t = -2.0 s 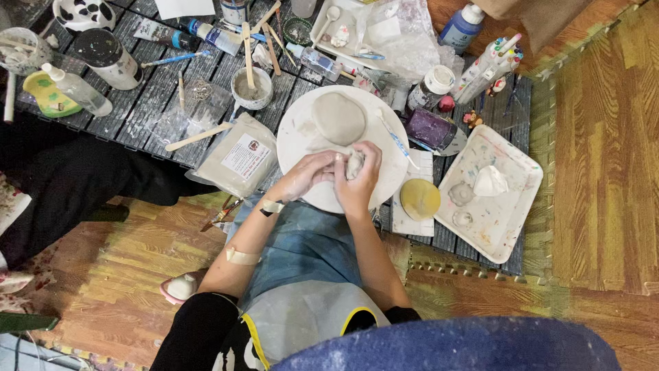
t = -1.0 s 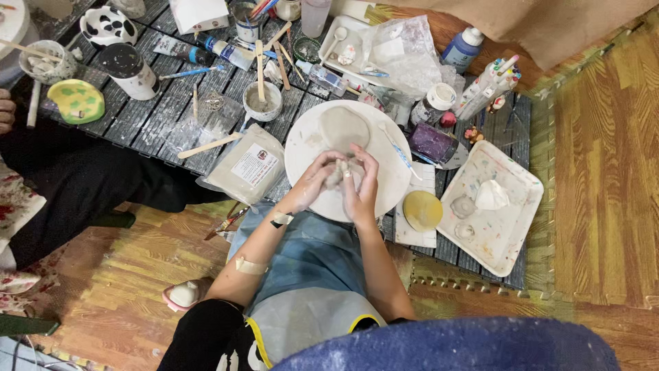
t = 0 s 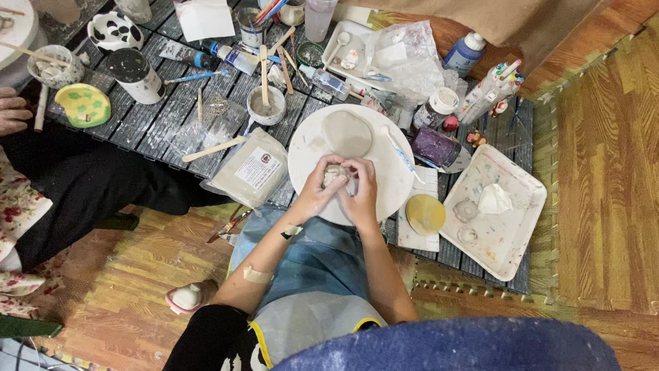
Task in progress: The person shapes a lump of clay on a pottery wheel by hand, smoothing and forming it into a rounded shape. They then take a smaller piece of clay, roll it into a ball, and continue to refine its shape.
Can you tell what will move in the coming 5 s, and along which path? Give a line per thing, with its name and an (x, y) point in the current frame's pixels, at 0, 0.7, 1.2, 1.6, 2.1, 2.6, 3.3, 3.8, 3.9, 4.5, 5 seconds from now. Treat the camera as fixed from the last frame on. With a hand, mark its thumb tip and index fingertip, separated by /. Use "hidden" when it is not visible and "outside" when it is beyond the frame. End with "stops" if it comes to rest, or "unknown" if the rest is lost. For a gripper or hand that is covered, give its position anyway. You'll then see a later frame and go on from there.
small grey clay lump: (335, 175) (328, 173) (334, 179) (341, 181) (345, 169) (343, 170) (349, 177) (352, 172) (352, 167) (331, 183) (348, 184)
left hand: (344, 177)/(342, 159) (336, 166)/(336, 165) (323, 164)/(339, 157) (328, 166)/(339, 156) (344, 176)/(340, 150) (337, 171)/(336, 165) (340, 173)/(345, 171) (347, 181)/(346, 168) (344, 176)/(345, 163) (347, 183)/(349, 176) (357, 197)/(354, 171)
right hand: (338, 179)/(345, 165) (353, 172)/(356, 167) (324, 185)/(339, 173) (328, 187)/(342, 170) (340, 179)/(350, 156) (343, 176)/(348, 163) (357, 172)/(356, 164) (366, 167)/(358, 160) (355, 172)/(364, 154) (364, 172)/(362, 183) (382, 181)/(376, 157)

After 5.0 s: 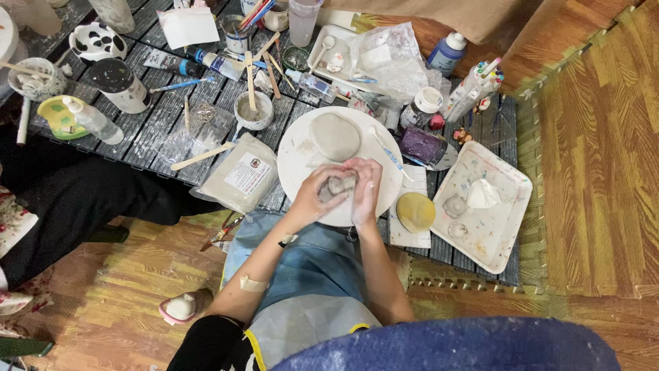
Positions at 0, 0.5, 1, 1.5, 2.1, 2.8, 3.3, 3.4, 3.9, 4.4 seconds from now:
small grey clay lump: (338, 185) (342, 193) (345, 194) (339, 171) (322, 176) (330, 167) (335, 171) (330, 172) (337, 169) (340, 185)
left hand: (347, 198)/(343, 173) (359, 207)/(354, 185) (354, 197)/(350, 194) (345, 175)/(340, 161) (331, 166)/(336, 173) (329, 165)/(337, 156) (335, 170)/(340, 160) (338, 176)/(338, 163) (341, 177)/(336, 156) (346, 194)/(347, 175)
right hand: (371, 181)/(364, 158) (389, 180)/(385, 172) (387, 178)/(380, 176) (355, 173)/(357, 163) (346, 172)/(346, 179) (339, 176)/(343, 164) (335, 179)/(334, 173) (334, 180)/(333, 178) (343, 180)/(352, 167) (357, 172)/(347, 178)

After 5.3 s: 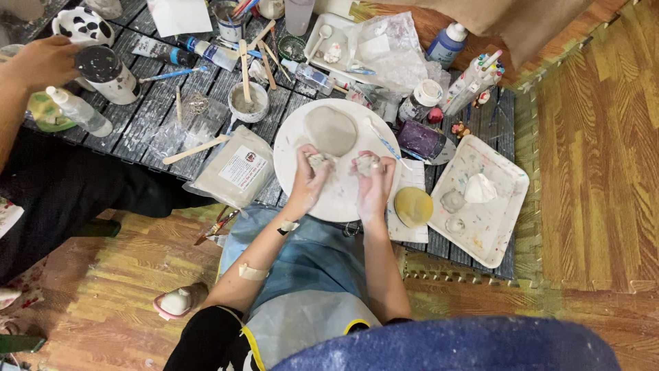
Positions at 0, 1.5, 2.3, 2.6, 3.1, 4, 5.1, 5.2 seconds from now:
small grey clay lump: (319, 163) (329, 173) (325, 180) (322, 174) (332, 196) (303, 176) (348, 186) (349, 178)
smaller grey clay piece: (366, 165) (355, 175) (354, 177) (359, 173) (369, 175) (364, 180) (393, 165) (370, 180)
left hand: (328, 164)/(319, 152) (330, 177)/(327, 153) (338, 183)/(340, 170) (333, 175)/(334, 160) (352, 206)/(339, 201) (328, 180)/(324, 165) (359, 200)/(352, 179) (360, 192)/(355, 163)
right hand: (376, 161)/(376, 159) (356, 166)/(357, 161) (350, 169)/(347, 171) (368, 165)/(368, 160) (368, 165)/(372, 166) (369, 164)/(369, 156) (388, 157)/(385, 148) (364, 175)/(364, 164)

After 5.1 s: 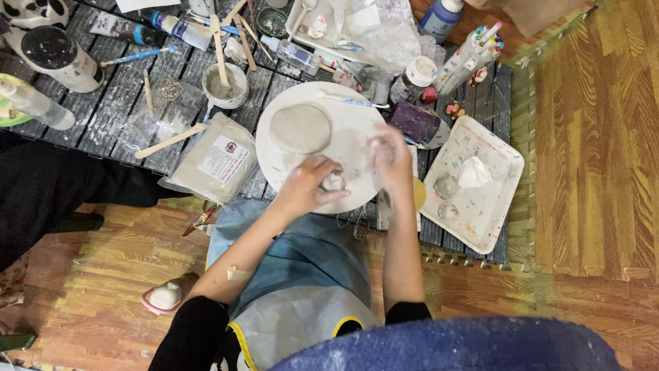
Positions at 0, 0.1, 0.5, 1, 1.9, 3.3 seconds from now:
small grey clay lump: (333, 182) (334, 173) (363, 149) (353, 122) stops
smaller grey clay piece: (382, 154) (358, 171) (364, 164) (373, 155) (367, 157) (364, 170)
flat round clay slab: (301, 129) (301, 129) (301, 133) (297, 144) (290, 150) (283, 150)
left hand: (346, 194)/(339, 171) (347, 185)/(341, 154) (317, 156)/(292, 108) (311, 170)/(271, 129) (337, 171)/(332, 141) (291, 196)/(283, 160)
right hand: (377, 145)/(373, 135) (352, 166)/(351, 153) (369, 152)/(373, 140) (363, 146)/(371, 130) (359, 150)/(357, 143) (356, 159)/(353, 156)

